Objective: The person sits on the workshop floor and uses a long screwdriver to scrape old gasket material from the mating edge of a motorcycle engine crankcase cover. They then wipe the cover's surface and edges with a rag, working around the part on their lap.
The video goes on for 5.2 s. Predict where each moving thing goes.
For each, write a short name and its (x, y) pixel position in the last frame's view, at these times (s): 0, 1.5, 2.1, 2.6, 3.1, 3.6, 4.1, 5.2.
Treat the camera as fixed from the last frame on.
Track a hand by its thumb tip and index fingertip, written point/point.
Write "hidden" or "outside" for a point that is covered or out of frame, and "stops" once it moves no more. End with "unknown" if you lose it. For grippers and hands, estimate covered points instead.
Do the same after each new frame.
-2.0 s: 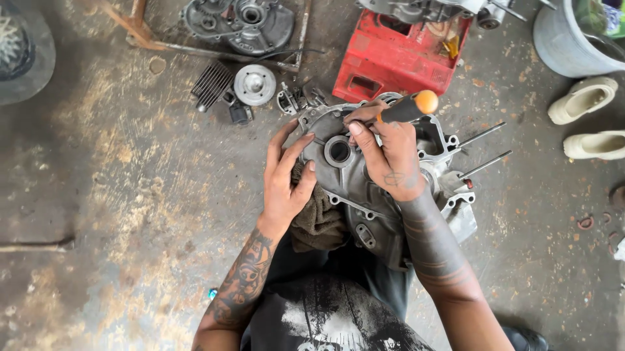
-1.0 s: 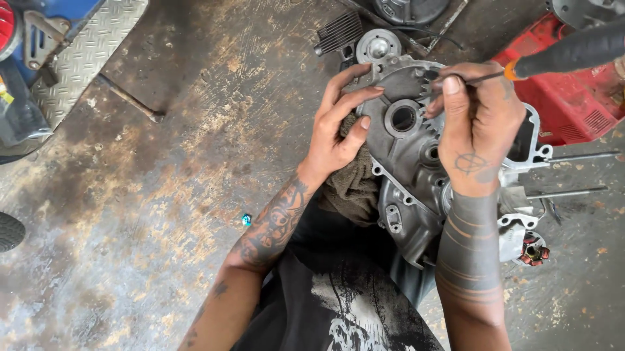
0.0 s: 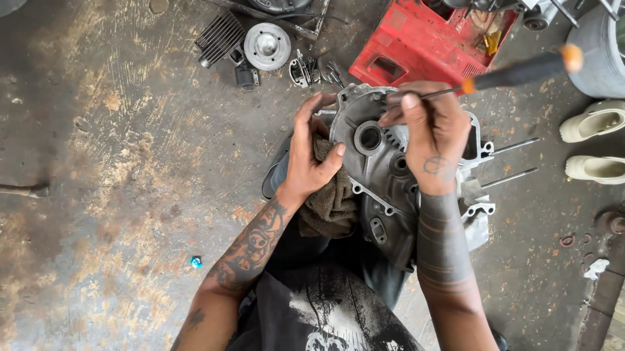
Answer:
long screwdriver with black and orange handle: (469, 86) (441, 93) (451, 92) (569, 119) (563, 115) (547, 120) (538, 124) (552, 131)
grey metal engine crankcase half: (393, 174) (389, 173) (403, 166) (423, 164) (442, 165) (447, 168) (443, 164) (441, 166)
olive-brown rag: (328, 203) (328, 203) (328, 203) (328, 203) (385, 181) (362, 175) stops
left hand: (345, 147)/(319, 93) (348, 150)/(335, 101) (352, 140)/(339, 93) (358, 153)/(348, 124) (400, 125)/(388, 129) (398, 106)/(400, 108) (381, 127)/(398, 109) (389, 135)/(384, 112)
right hand: (414, 98)/(406, 93) (392, 111)/(384, 110) (408, 118)/(402, 120) (511, 119)/(495, 115) (509, 119)/(493, 114) (497, 123)/(483, 118) (487, 125)/(476, 119) (494, 129)/(488, 125)

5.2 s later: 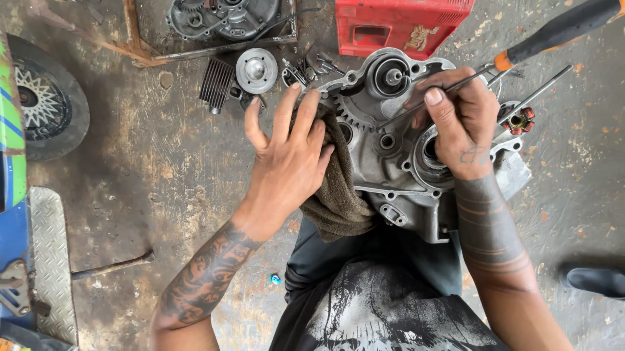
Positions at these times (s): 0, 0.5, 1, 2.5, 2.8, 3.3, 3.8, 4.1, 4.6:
long screwdriver with black and orange handle: (503, 61) (504, 60) (503, 64) (493, 60) (502, 66) (515, 63) (527, 57) (523, 64) (524, 68)
olive-brown rag: (336, 187) (334, 185) (338, 190) (327, 177) (329, 180) (340, 181) (345, 177) (345, 174) (349, 184)
left hand: (331, 145)/(314, 127) (321, 152)/(310, 145) (340, 138)/(326, 136) (333, 146)/(323, 124) (333, 148)/(326, 124) (334, 163)/(317, 136) (343, 181)/(316, 151) (353, 174)/(319, 142) (359, 199)/(344, 174)
right hand: (432, 91)/(426, 87) (432, 92)/(427, 87) (432, 93)/(424, 93) (430, 86)/(421, 83) (435, 89)/(427, 86) (445, 88)/(435, 86) (453, 86)/(447, 81) (449, 91)/(446, 85) (448, 91)/(446, 85)

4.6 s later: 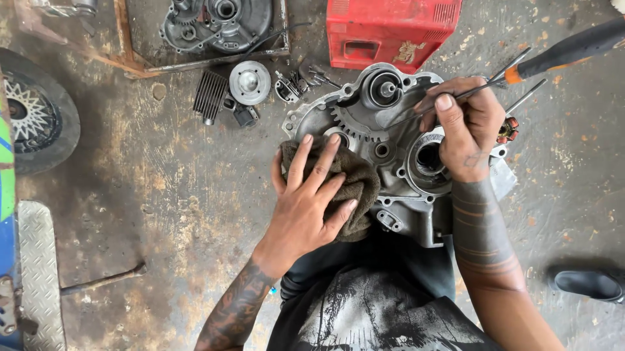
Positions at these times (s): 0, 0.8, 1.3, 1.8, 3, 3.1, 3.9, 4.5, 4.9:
long screwdriver with black and orange handle: (513, 75) (511, 71) (507, 72) (515, 75) (528, 72) (529, 75) (536, 71) (530, 70) (530, 68)
olive-brown rag: (348, 187) (355, 190) (358, 187) (351, 192) (343, 173) (342, 177) (339, 191) (339, 198) (343, 194)
left hand: (357, 202)/(342, 178) (388, 189)/(359, 131) (370, 205)/(348, 157) (360, 205)/(339, 180) (367, 202)/(364, 183) (364, 205)/(368, 187) (330, 188)/(320, 152) (327, 207)/(334, 197) (322, 177)/(313, 146)
right hand: (441, 97)/(439, 91) (442, 98)/(439, 92) (442, 98)/(438, 92) (447, 98)/(445, 95) (456, 95)/(453, 90) (456, 96)/(453, 91) (461, 94)/(457, 89) stops

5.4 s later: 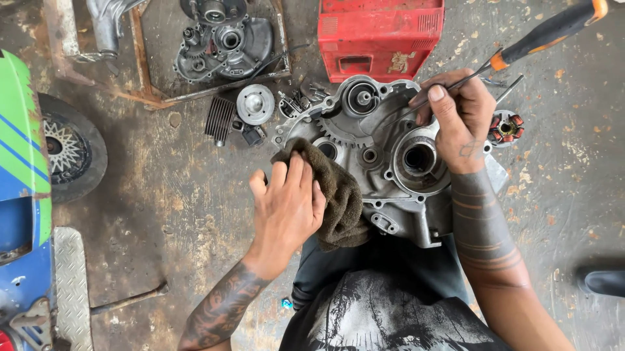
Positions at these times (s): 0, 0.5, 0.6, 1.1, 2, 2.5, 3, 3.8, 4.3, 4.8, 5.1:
long screwdriver with black and orange handle: (498, 61) (492, 64) (491, 62) (501, 62) (503, 61) (501, 58) (495, 57) (489, 61) (492, 54) (481, 56) (508, 53)
olive-brown rag: (334, 195) (333, 194) (333, 194) (343, 193) (347, 199) (308, 217) (325, 170) (341, 199) (314, 179) stops
left hand: (316, 182)/(307, 165) (314, 180)/(304, 163) (315, 181)/(306, 161) (340, 198)/(332, 193) (345, 216)/(336, 201) (291, 215)/(285, 214) (349, 187)/(327, 178) (343, 194)/(333, 195) (377, 195)/(367, 156) (387, 207)/(371, 170) (391, 214)/(393, 159)
right hand: (436, 87)/(427, 87) (431, 90)/(423, 89) (431, 89)/(424, 89) (437, 87)/(429, 86) (439, 88)/(434, 84) (436, 87)/(434, 83) (432, 89)/(430, 82) (430, 89)/(428, 85) (433, 86)/(429, 81) (427, 88)/(423, 82) (443, 83)/(440, 78)

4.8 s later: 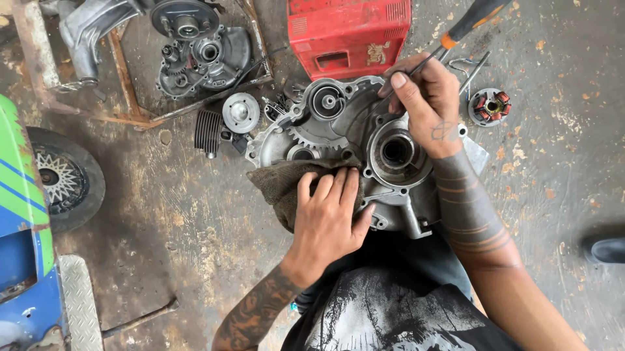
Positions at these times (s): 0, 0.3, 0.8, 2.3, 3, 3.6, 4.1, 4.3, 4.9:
long screwdriver with black and orange handle: (448, 41) (473, 35) (485, 28) (478, 24) (479, 21) (481, 22) (479, 25) (476, 26) (490, 31)
grey metal engine crankcase half: (362, 156) (366, 151) (364, 153) (359, 162) (365, 158) (364, 159) (364, 158) (360, 161) (376, 159)
olive-brown rag: (293, 185) (295, 184) (296, 186) (291, 190) (288, 194) (328, 190) (292, 195) (296, 198) (332, 189)
left hand: (373, 204)/(353, 168) (377, 209)/(372, 155) (374, 210)/(366, 164) (362, 196)/(356, 184) (360, 174)/(354, 155) (307, 164)/(309, 140) (364, 192)/(355, 161) (354, 192)/(354, 179) (340, 101)/(343, 93)
right hand: (399, 79)/(394, 73) (413, 73)/(409, 68) (424, 62)/(421, 59) (419, 58)/(412, 62) (420, 59)/(413, 62) (421, 60)/(415, 63) (420, 60)/(413, 63) (418, 61)/(411, 63) (427, 60)/(416, 61)

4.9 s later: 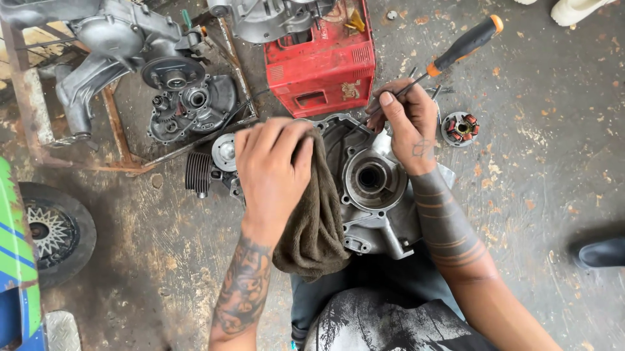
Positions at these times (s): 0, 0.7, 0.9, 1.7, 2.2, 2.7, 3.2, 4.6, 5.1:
long screwdriver with black and orange handle: (434, 69) (431, 96) (448, 98) (397, 136) (407, 126) (497, 81) (488, 92) (405, 126) (407, 136)
grey metal engine crankcase half: (353, 183) (358, 182) (355, 187) (359, 192) (355, 191) (356, 193) (366, 188) (363, 190) (356, 190)
olive-brown rag: (312, 213) (319, 213) (318, 217) (328, 223) (326, 222) (321, 226) (328, 220) (323, 191) (324, 191)
left hand: (313, 134)/(314, 127) (321, 157)/(301, 108) (323, 158)/(300, 108) (329, 158)/(299, 102) (328, 161)/(296, 106) (320, 161)/(316, 123) (336, 138)/(334, 132) (334, 98)/(339, 96) (330, 110)/(340, 104)
right hand: (386, 95)/(378, 96) (382, 100)/(372, 103) (394, 107)/(380, 109) (355, 130)/(358, 121) (361, 123)/(361, 120) (440, 83)/(430, 88) (426, 98)/(416, 104) (368, 124)/(367, 121) (365, 126)/(364, 124)

